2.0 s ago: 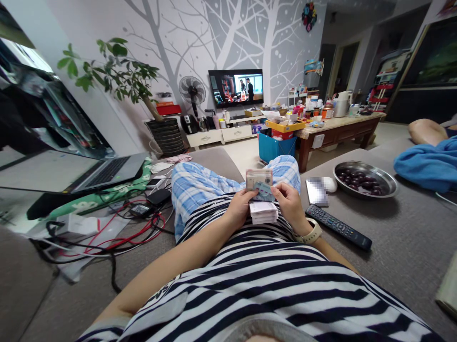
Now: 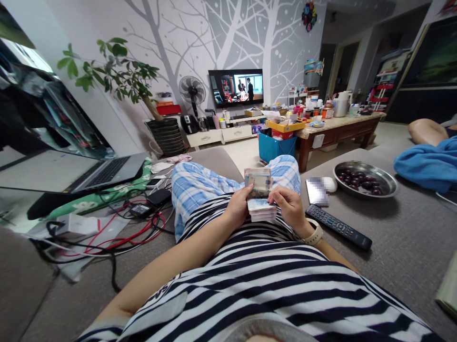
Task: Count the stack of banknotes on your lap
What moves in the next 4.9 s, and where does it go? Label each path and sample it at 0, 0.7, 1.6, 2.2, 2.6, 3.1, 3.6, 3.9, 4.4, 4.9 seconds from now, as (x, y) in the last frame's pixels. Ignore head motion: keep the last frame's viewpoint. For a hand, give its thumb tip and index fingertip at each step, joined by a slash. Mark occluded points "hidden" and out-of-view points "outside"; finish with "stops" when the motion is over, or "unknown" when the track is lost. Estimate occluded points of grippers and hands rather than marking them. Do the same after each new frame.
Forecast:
right hand: (273, 192)/(271, 205) (273, 186)/(274, 194) (272, 190)/(273, 197) (273, 191)/(272, 198) (272, 191)/(272, 199) (272, 191)/(272, 199) (271, 191)/(272, 200) (271, 191)/(272, 200) (273, 192)/(271, 201) (273, 186)/(276, 195)

